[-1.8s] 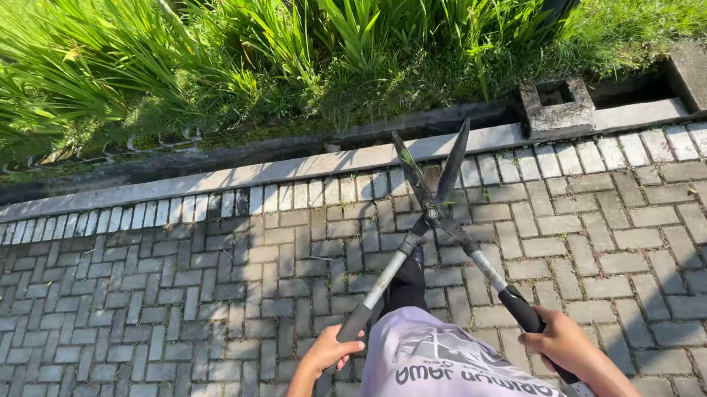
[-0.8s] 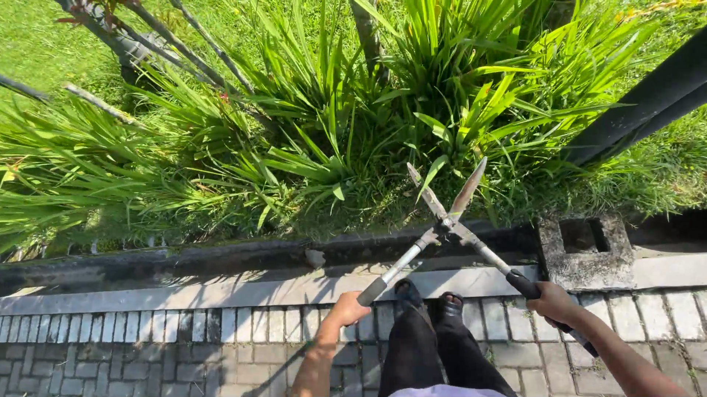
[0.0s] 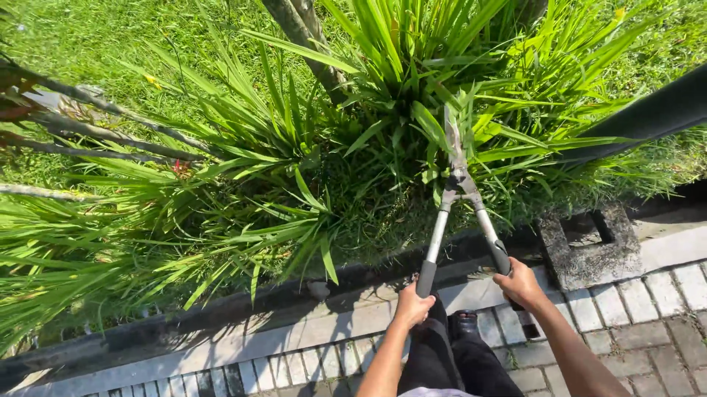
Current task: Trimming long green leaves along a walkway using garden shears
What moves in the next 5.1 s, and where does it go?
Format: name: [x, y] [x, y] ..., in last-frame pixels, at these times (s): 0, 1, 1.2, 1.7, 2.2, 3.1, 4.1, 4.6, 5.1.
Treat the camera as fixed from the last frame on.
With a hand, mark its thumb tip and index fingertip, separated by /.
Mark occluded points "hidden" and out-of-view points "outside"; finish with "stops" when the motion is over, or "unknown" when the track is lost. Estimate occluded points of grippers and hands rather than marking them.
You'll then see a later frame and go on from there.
long-handled garden shears: [458, 179] [496, 154] [487, 169] [464, 187] [462, 112] [424, 136] [377, 42] [425, 91] [456, 98]
left hand: [432, 298]/[430, 297] [468, 267]/[464, 266] [471, 287]/[466, 286] [408, 299]/[402, 293] [450, 234]/[442, 231] [369, 241]/[366, 237] [358, 142]/[358, 144] [381, 207]/[375, 202] [392, 193]/[387, 187]
right hand: [492, 279]/[497, 269] [538, 248]/[542, 245] [538, 262]/[544, 253] [568, 257]/[566, 239] [504, 208]/[508, 203] [529, 184]/[527, 178] [430, 101]/[438, 99] [511, 172]/[513, 166] [547, 167]/[545, 159]

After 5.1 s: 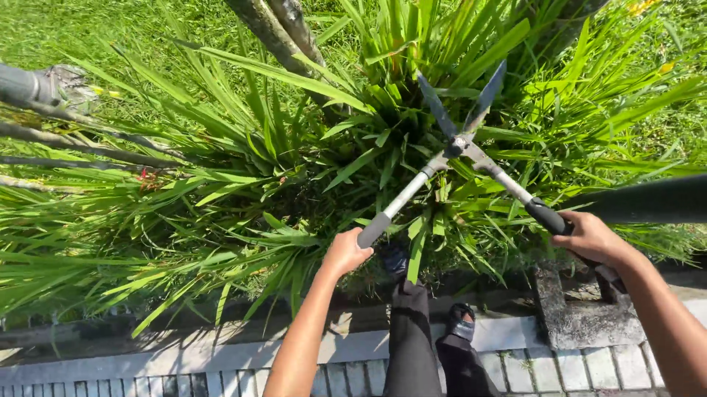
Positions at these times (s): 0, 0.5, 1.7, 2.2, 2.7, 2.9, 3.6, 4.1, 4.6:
long-handled garden shears: [457, 147] [428, 47] [364, 5] [408, 34] [514, 91] [525, 61] [500, 66] [470, 22] [477, 231]
left hand: [370, 251]/[366, 240] [363, 159]/[356, 153] [300, 99]/[293, 97] [316, 154]/[312, 143] [388, 163]/[384, 153] [405, 146]/[399, 138] [418, 191]/[406, 183] [442, 150]/[431, 152] [376, 356]/[366, 321]
right hand: [554, 242]/[552, 230] [498, 134]/[503, 130] [431, 49]/[450, 51] [487, 140]/[497, 132] [584, 203]/[592, 200] [594, 165]/[604, 164] [562, 177]/[571, 173] [497, 122]/[512, 121] [557, 387]/[567, 358]

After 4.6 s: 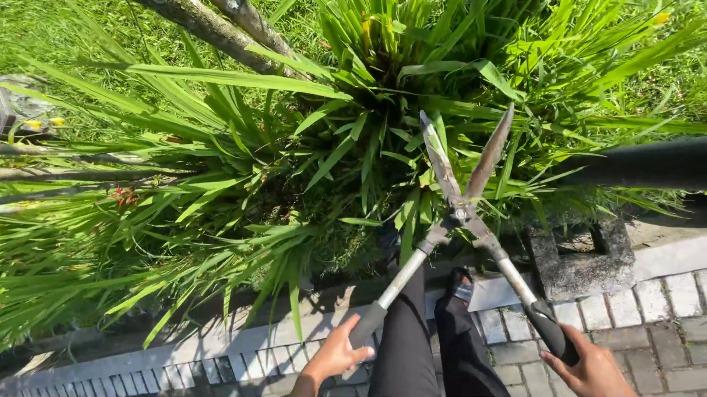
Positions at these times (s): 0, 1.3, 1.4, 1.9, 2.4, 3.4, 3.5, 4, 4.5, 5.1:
long-handled garden shears: [462, 214] [304, 136] [299, 127] [319, 162] [329, 178] [433, 306] [424, 284] [402, 245] [424, 313] [319, 290]
left hand: [372, 351]/[360, 316] [287, 237]/[285, 229] [286, 230]/[282, 224] [291, 291]/[285, 265] [322, 297]/[319, 281] outside [373, 396]/[364, 381] [411, 382]/[394, 364] outside outside/[307, 387]
right hand: [545, 357]/[554, 327] [370, 174]/[393, 176] [369, 162]/[390, 162] [417, 240]/[430, 228] [403, 251]/[417, 242] outside/[548, 356] [536, 375]/[532, 336] [497, 363]/[498, 327] [541, 391]/[543, 369] [408, 295]/[408, 288]

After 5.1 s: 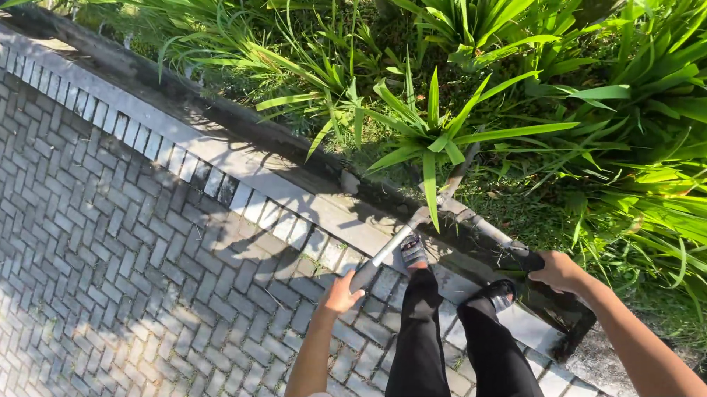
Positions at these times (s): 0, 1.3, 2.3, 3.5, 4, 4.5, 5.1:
long-handled garden shears: [444, 203] [464, 151] outside outside [524, 32] [538, 35] outside
left hand: [364, 290]/[356, 269] [360, 221]/[358, 206] [447, 84]/[433, 75] [423, 44]/[414, 36] [399, 129]/[390, 113] [418, 115]/[410, 105] [378, 111]/[368, 95]
right hand: [532, 276]/[535, 270] [532, 248]/[539, 247] [527, 64]/[537, 66] [574, 44]/[593, 44] [573, 163]/[583, 159] [571, 161]/[581, 162] [574, 90]/[583, 88]

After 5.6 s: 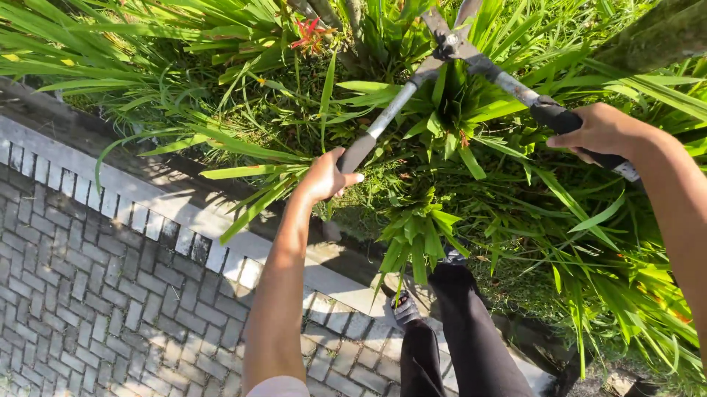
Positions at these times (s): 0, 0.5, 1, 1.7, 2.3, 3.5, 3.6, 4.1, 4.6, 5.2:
long-handled garden shears: [450, 46] [462, 102] [424, 209] [396, 84] [396, 113] outside outside outside [587, 328] [581, 332]
left hand: [364, 177]/[348, 153] [377, 245]/[356, 215] [329, 333]/[323, 303] [328, 219]/[320, 201] [371, 273]/[358, 256] outside outside outside [438, 362]/[442, 333] [455, 393]/[455, 367]
right hand: [543, 146]/[565, 150] [555, 222]/[577, 220] [534, 329]/[543, 317] [488, 189]/[507, 189] [434, 245]/[458, 241] outside outside outside outside outside

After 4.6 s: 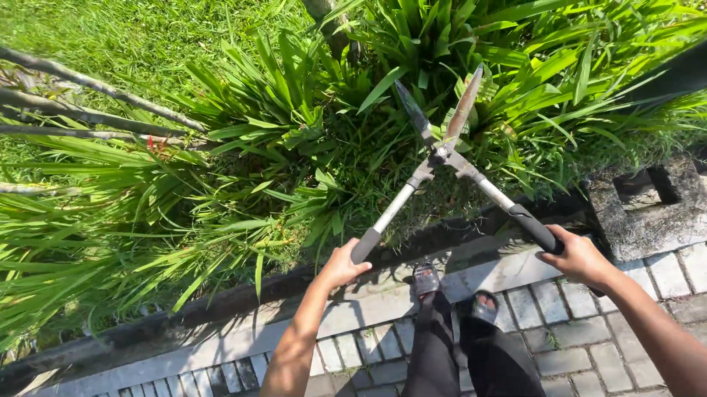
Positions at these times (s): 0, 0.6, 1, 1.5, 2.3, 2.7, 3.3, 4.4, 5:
long-handled garden shears: [442, 154] [456, 162] [439, 92] [425, 25] [475, 130] [479, 25] outside outside outside
left hand: [370, 266]/[363, 246] [404, 280]/[396, 263] [375, 214]/[365, 198] [429, 159]/[402, 150] [409, 243]/[397, 228] [413, 152]/[399, 142] [456, 80]/[437, 83] [368, 46]/[359, 45] [403, 29]/[390, 34]
right hand: [540, 257]/[542, 230] [593, 235]/[591, 215] [556, 172]/[563, 157] [475, 144]/[488, 131] [578, 231]/[582, 213] [582, 127]/[587, 111] [507, 75]/[527, 67] [459, 13]/[476, 9] [484, 21]/[497, 19]

